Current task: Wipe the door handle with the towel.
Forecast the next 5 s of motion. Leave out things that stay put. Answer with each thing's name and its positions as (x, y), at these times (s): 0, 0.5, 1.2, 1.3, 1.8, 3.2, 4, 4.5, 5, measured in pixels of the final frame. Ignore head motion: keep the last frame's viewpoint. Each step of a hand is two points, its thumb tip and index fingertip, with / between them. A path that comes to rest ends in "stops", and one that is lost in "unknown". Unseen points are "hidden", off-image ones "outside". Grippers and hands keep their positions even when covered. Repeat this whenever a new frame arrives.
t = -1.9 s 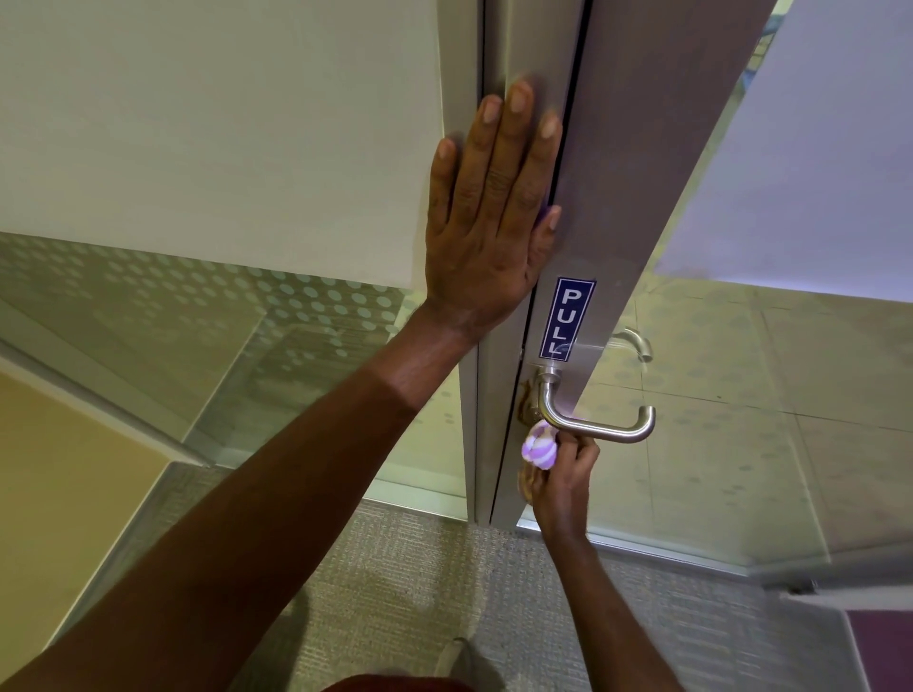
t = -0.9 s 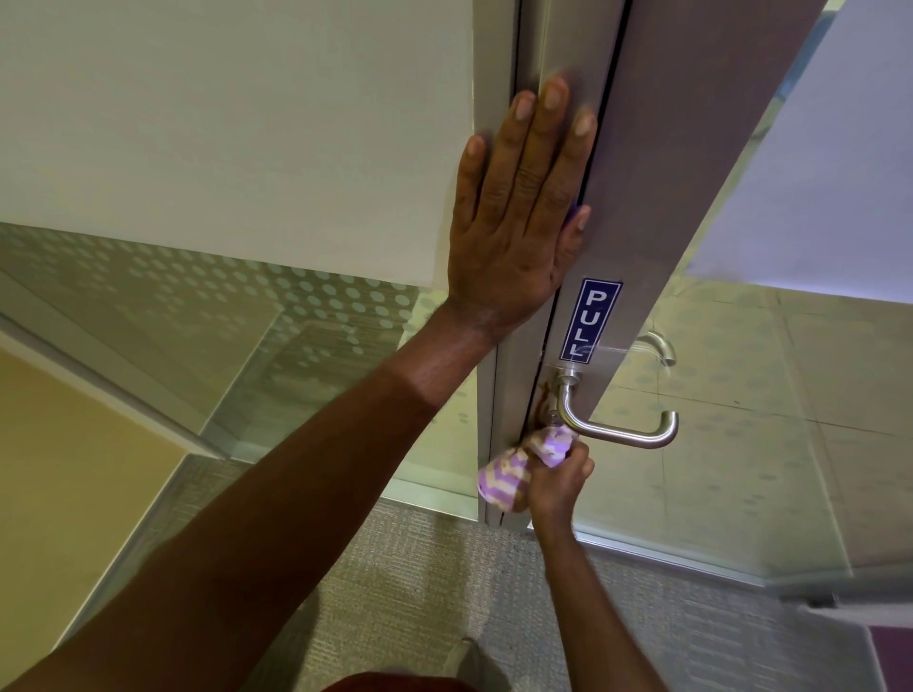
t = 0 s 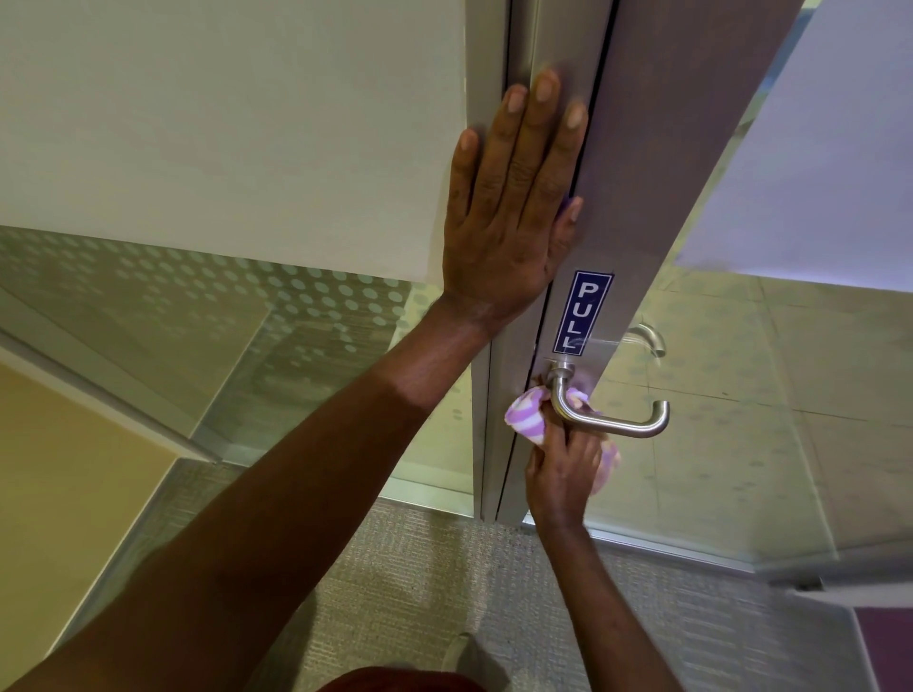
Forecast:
pink and cream zigzag towel: (539, 417) (558, 433) (500, 455) (502, 457) (499, 450) (504, 416) (516, 413) (510, 411) (511, 408)
right hand: (547, 456)/(554, 409) (551, 447)/(575, 416) (516, 453)/(519, 437) (514, 457)/(518, 437) (512, 453)/(516, 427) (511, 436)/(526, 406) (522, 423)/(526, 399) (518, 429)/(525, 394) (518, 422)/(533, 387)

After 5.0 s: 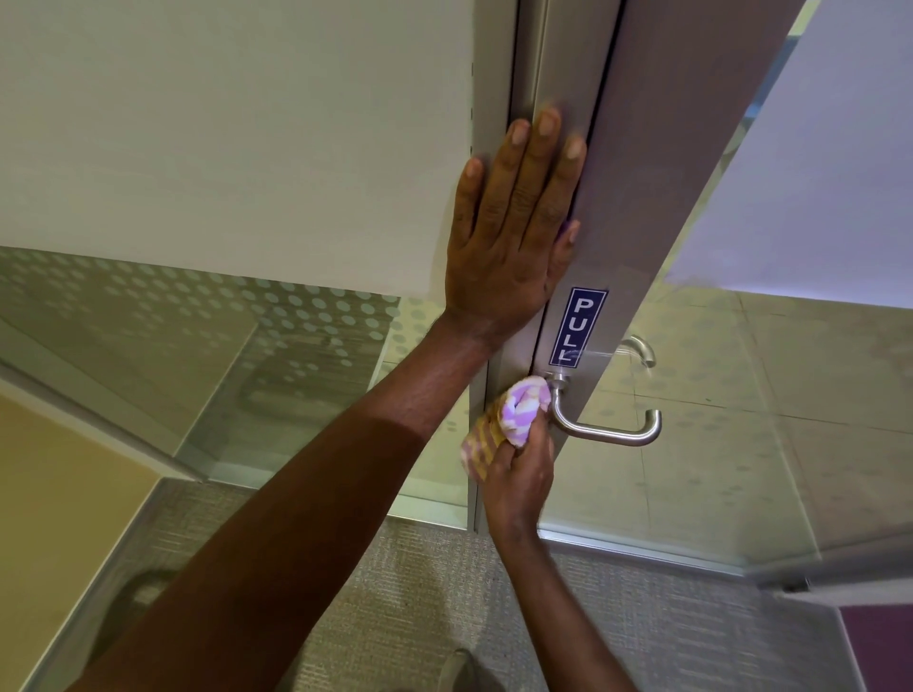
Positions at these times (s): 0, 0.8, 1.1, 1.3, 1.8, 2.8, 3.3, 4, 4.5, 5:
pink and cream zigzag towel: (509, 419) (518, 387) (516, 396) (516, 397) (538, 465) (503, 461) (513, 426) (544, 457) (563, 476) (545, 425)
right hand: (517, 433)/(530, 399) (522, 418)/(537, 376) (520, 424)/(537, 379) (512, 427)/(536, 387) (536, 466)/(537, 450) (526, 473)/(523, 448) (522, 434)/(527, 403) (561, 460)/(567, 432) (576, 493)/(605, 477) (530, 466)/(549, 425)

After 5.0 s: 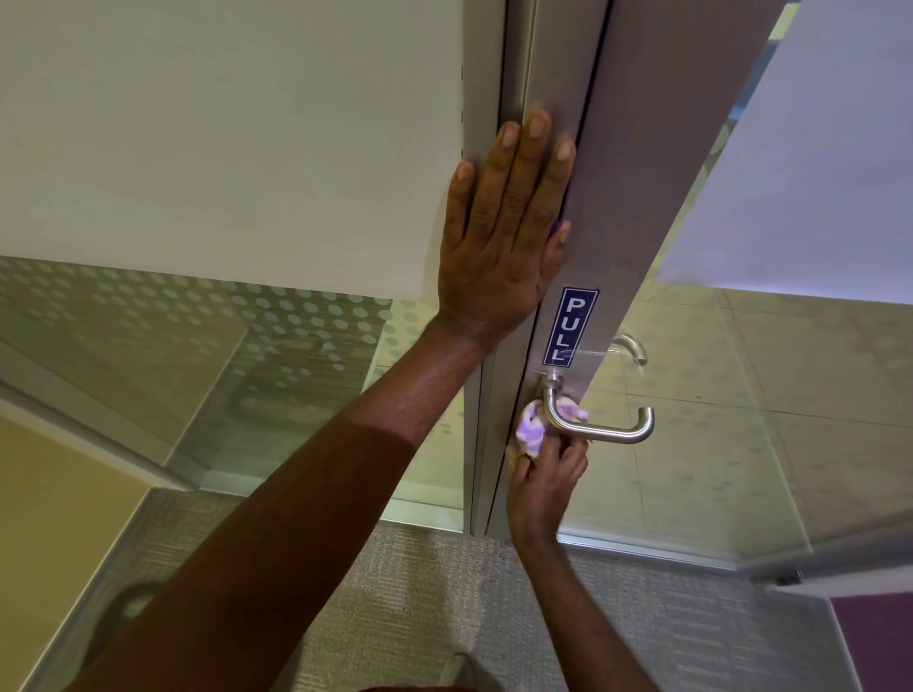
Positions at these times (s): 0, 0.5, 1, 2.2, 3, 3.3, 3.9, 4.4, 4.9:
pink and cream zigzag towel: (539, 425) (570, 439) (561, 436) (496, 466) (595, 405) (605, 415) (635, 416) (676, 482) (739, 553)
left hand: (551, 218)/(541, 152) (551, 216)/(541, 150) (546, 214)/(532, 149) (548, 216)/(536, 151) (545, 213)/(532, 148) (548, 215)/(537, 150) (546, 212)/(537, 147) (570, 230)/(545, 151) (705, 437)/(696, 400)
right hand: (525, 466)/(543, 425) (562, 480)/(579, 437) (555, 459)/(567, 427) (496, 468)/(498, 441) (550, 448)/(538, 416) (567, 460)/(552, 442) (624, 454)/(605, 436) (698, 479)/(694, 434) (782, 562)/(757, 501)

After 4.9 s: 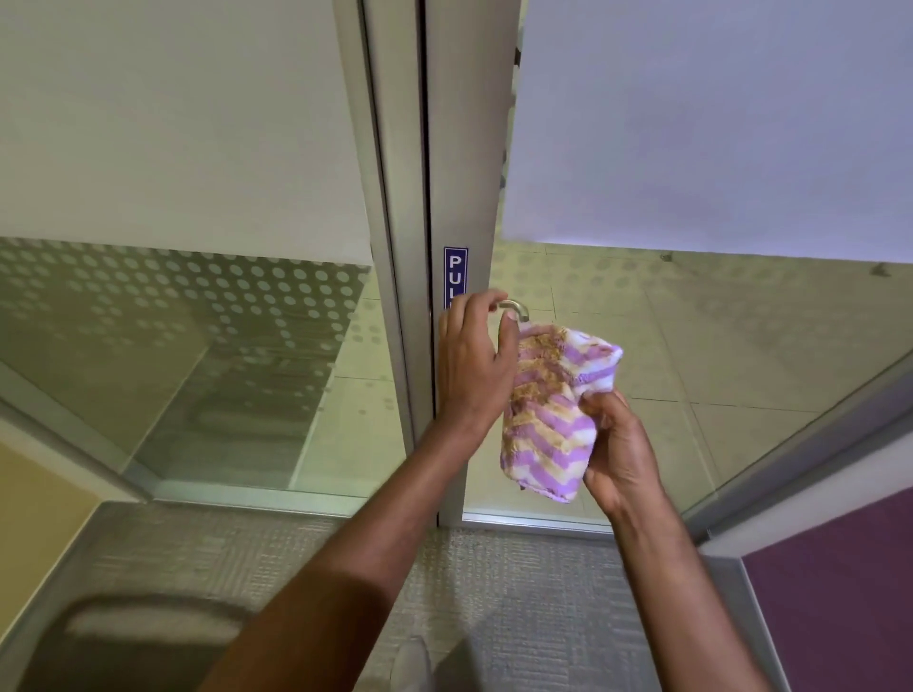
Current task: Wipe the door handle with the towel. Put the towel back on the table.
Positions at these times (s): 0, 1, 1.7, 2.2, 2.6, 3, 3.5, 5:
pink and cream zigzag towel: (553, 408) (527, 465) (527, 467) (474, 529) outside outside outside outside
left hand: (509, 315)/(508, 298) (503, 421)/(519, 425) (510, 463)/(510, 469) (459, 517)/(463, 518) (377, 653)/(365, 617) outside outside outside
right hand: (575, 406)/(565, 374) (557, 448)/(560, 450) (550, 440)/(562, 440) (484, 580)/(484, 477) outside/(430, 628) outside outside outside

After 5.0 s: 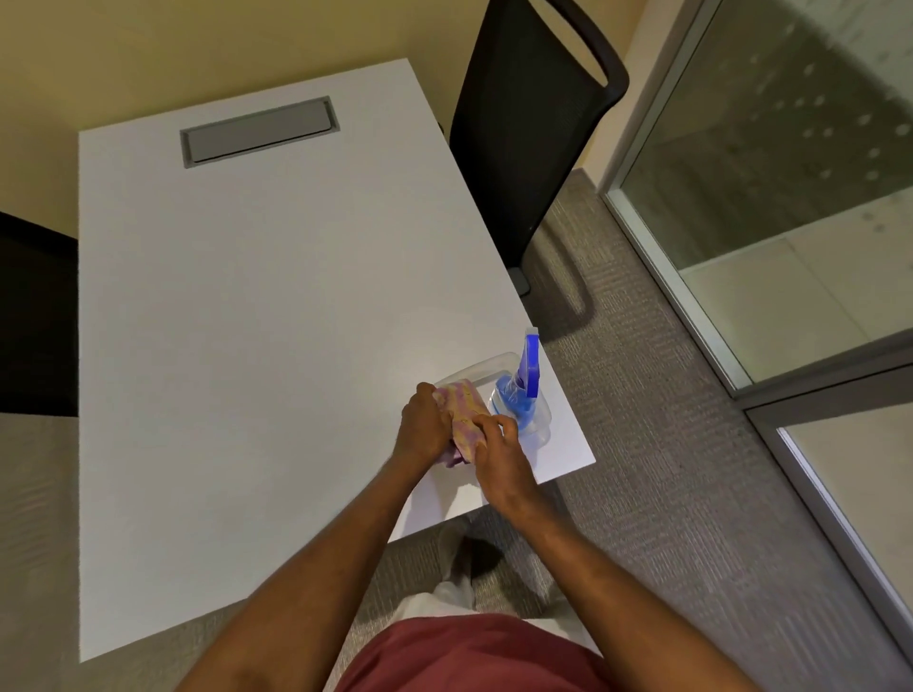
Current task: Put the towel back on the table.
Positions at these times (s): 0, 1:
left hand: (459, 402)/(440, 404) (471, 452)/(469, 425)

